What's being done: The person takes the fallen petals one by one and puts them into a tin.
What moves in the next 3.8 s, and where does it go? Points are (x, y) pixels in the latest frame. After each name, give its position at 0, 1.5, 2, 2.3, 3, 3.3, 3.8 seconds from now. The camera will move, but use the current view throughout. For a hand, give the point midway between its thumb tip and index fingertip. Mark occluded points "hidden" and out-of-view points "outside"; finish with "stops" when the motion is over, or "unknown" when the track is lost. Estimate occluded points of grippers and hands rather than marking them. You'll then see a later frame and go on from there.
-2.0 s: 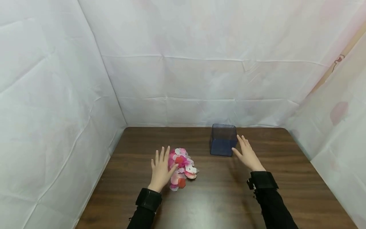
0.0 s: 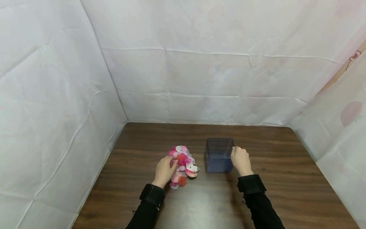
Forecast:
red petal: (181, 158) (178, 158) (185, 154) (185, 153) (184, 155) (209, 149) hidden

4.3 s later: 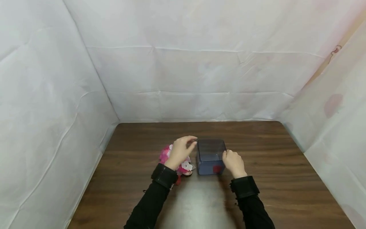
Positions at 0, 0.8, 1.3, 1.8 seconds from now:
magenta petal: hidden (172, 161) (171, 157) (207, 149)

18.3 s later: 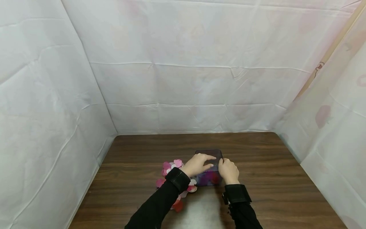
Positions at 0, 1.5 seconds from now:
left hand: (214, 163) (169, 162)

